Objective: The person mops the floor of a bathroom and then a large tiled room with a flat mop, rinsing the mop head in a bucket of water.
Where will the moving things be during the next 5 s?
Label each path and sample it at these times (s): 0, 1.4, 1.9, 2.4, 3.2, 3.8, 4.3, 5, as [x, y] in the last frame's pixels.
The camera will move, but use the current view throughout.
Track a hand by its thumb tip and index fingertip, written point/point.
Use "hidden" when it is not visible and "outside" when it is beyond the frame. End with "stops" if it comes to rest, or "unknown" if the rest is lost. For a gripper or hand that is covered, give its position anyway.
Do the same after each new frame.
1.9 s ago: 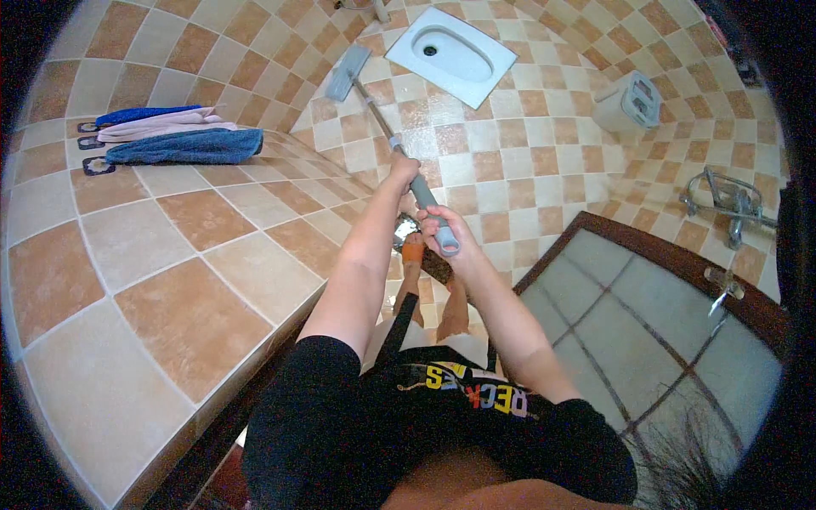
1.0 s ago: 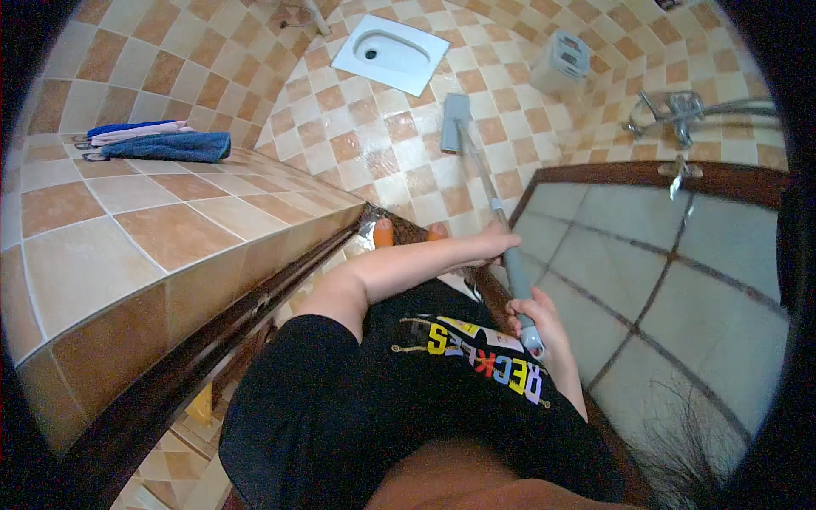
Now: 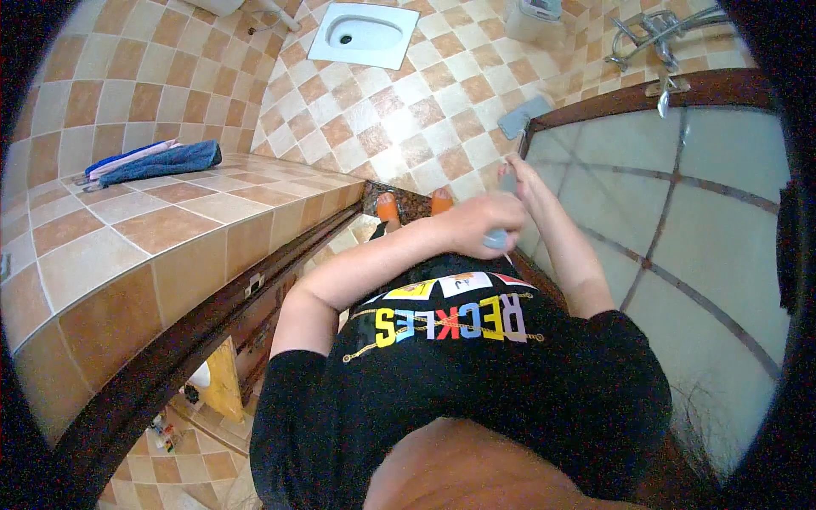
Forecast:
grey flat mop with metal pole: [516, 163] [424, 77] [384, 29] [408, 13] [555, 87] [542, 153] [536, 151] [531, 140]
left hand: [509, 237]/[517, 231] [461, 143]/[465, 132] [424, 72]/[425, 66] [482, 61]/[484, 60] [616, 221]/[634, 217] [562, 120]/[572, 116] [323, 52]/[320, 57] outside
right hand: [506, 154]/[499, 161] [414, 95]/[412, 105] [380, 52]/[379, 57] [434, 34]/[415, 31] [583, 138]/[570, 122] [542, 197]/[538, 194] [515, 222]/[520, 232] [510, 225]/[514, 238]

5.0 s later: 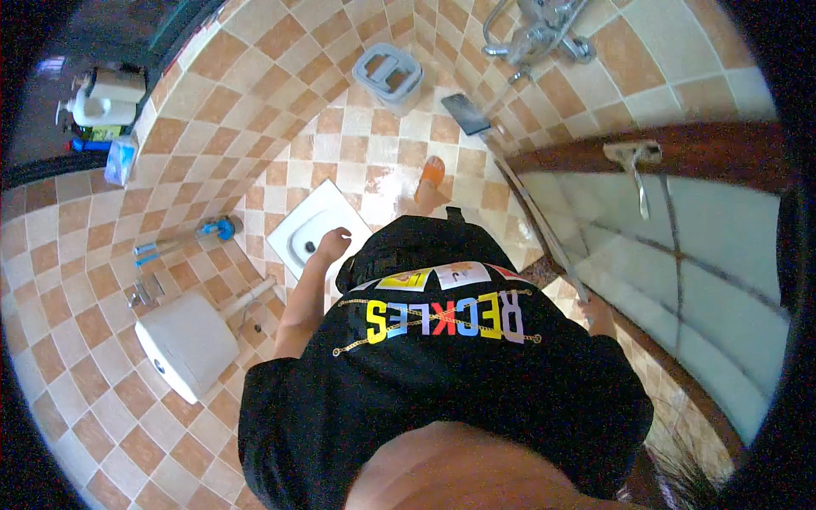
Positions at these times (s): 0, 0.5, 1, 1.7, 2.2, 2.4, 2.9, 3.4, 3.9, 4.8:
grey flat mop with metal pole: [532, 210] [531, 199] [521, 197] [532, 197] [526, 200] [529, 218] [545, 231] [573, 223] [577, 222] [579, 226]
left hand: [349, 241]/[349, 236] [347, 169]/[347, 169] [351, 132]/[353, 129] [337, 161]/[337, 160] [340, 157]/[342, 157] [337, 142]/[341, 140] [330, 139]/[333, 140] [410, 157]/[411, 155] [510, 121]/[522, 105] [520, 97]/[521, 92]
right hand: [577, 301]/[586, 301] [580, 301]/[583, 310] [583, 303]/[587, 312] [582, 305]/[588, 314] [573, 313]/[579, 324] [565, 315]/[574, 326] [573, 310]/[582, 319] [602, 282]/[613, 286] stops

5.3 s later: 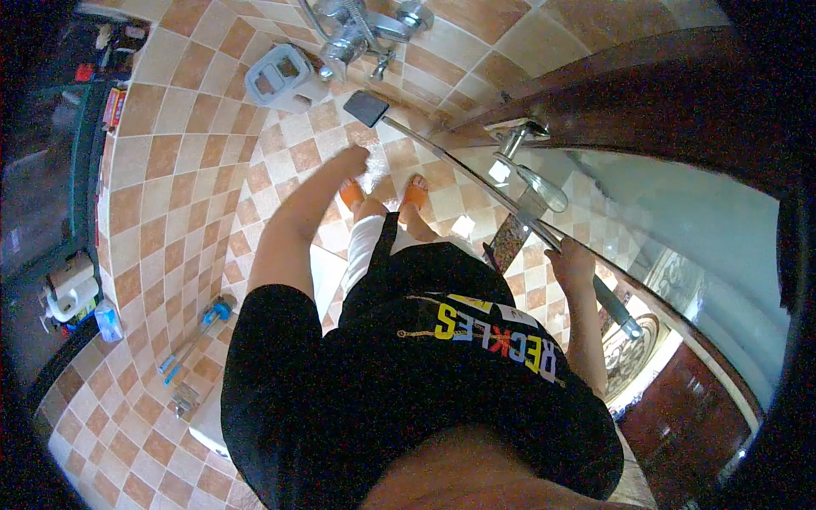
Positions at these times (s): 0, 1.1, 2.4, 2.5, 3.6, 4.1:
grey flat mop with metal pole: [504, 200] [240, 127] [110, 240] [107, 250] [217, 208] [268, 230]
left hand: [360, 167]/[364, 161] [253, 118]/[253, 107] [275, 229]/[280, 224] [274, 226]/[281, 221] [238, 196]/[232, 198] [276, 179]/[282, 177]
right hand: [549, 254]/[564, 251] [327, 163]/[320, 132] [54, 209]/[46, 195] [47, 221]/[37, 206] unknown

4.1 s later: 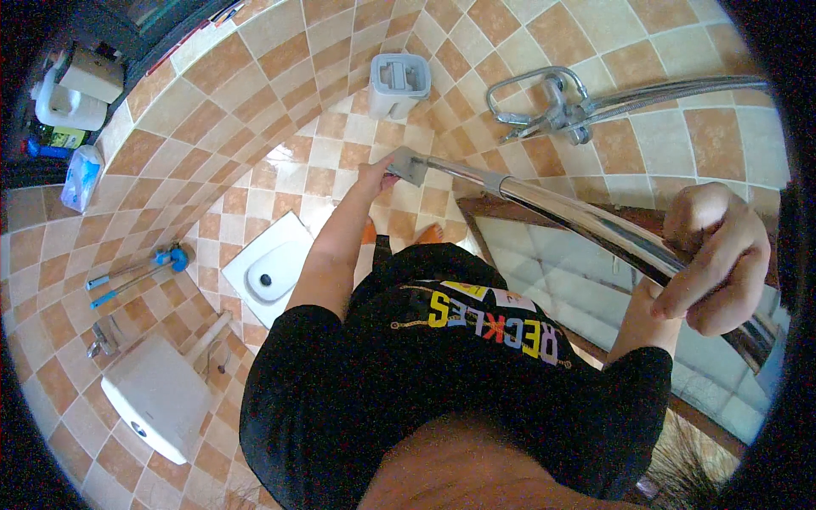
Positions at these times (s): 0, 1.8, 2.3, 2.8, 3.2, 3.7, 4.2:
grey flat mop with metal pole: [548, 204] [539, 40] [537, 35] outside outside outside outside
left hand: [392, 160]/[390, 162] [429, 67]/[423, 70] [424, 58]/[418, 60] [427, 54]/[418, 60] [422, 72]/[412, 76] [321, 178]/[316, 177] [327, 166]/[324, 165]

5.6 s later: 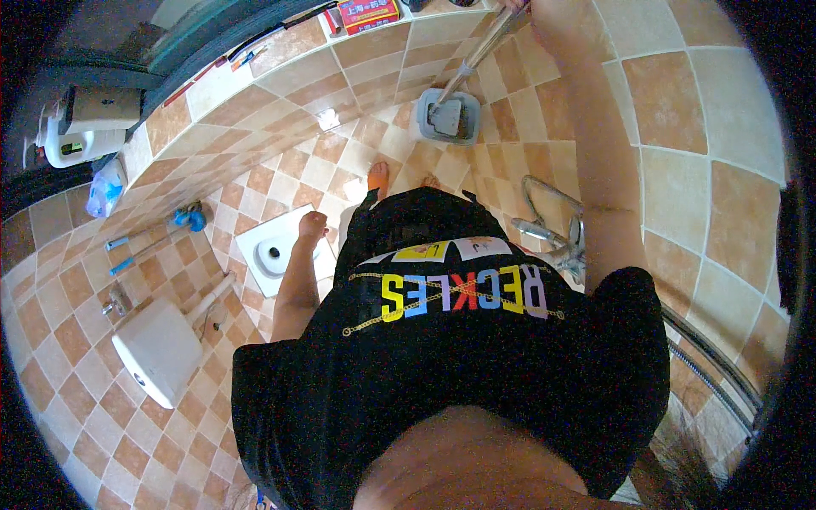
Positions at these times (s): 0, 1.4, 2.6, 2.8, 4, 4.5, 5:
grey flat mop with metal pole: [487, 43] [456, 45] [433, 52] [464, 43] hidden [590, 210] [531, 302]
left hand: [324, 215]/[326, 219] [333, 206]/[335, 207] [336, 203]/[337, 204] [332, 210]/[335, 210] [337, 184]/[337, 187] [367, 157]/[366, 156] [421, 148]/[416, 149]
right hand: outside outside [422, 5]/outside outside unknown

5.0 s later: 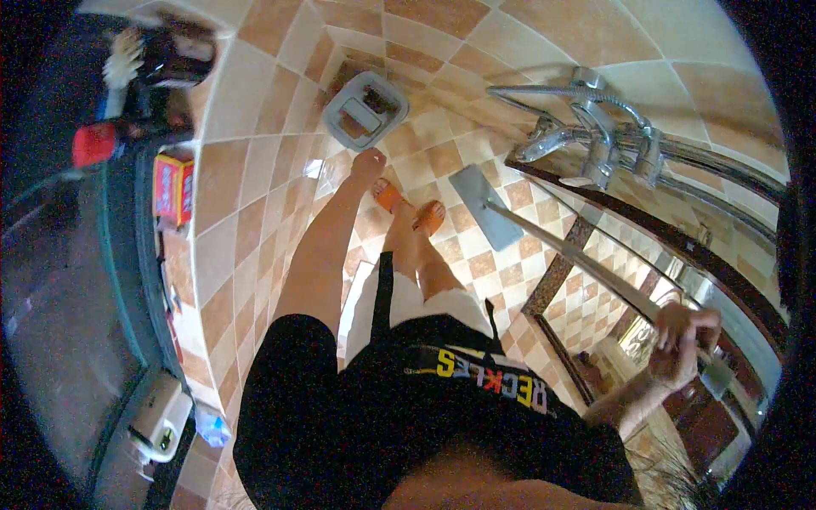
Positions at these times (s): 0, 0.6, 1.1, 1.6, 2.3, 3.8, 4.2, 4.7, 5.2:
grey flat mop with metal pole: [599, 272] [578, 289] [566, 268] [563, 261] [563, 259] [581, 371] [554, 419] [583, 415] [619, 409]
grey mop bucket with slotted lid: [366, 112] [367, 112] [378, 114] [404, 115] [363, 103] [369, 92] [369, 92] [369, 92] hidden
left hand: [382, 152]/[380, 155] [410, 106]/[397, 107] [417, 121]/[407, 115] [398, 155]/[402, 147] [337, 130]/[339, 121] [338, 232]/[335, 228] [380, 191]/[369, 192] [535, 242]/[534, 231] [603, 250]/[599, 246]
right hand: [691, 327]/[691, 320] [650, 341]/[657, 347] [652, 330]/[650, 336] [651, 327]/[655, 329] [636, 318]/[637, 321] [592, 367]/[594, 363] [567, 420]/[568, 417] [590, 405]/[589, 404] [627, 400]/[625, 399]

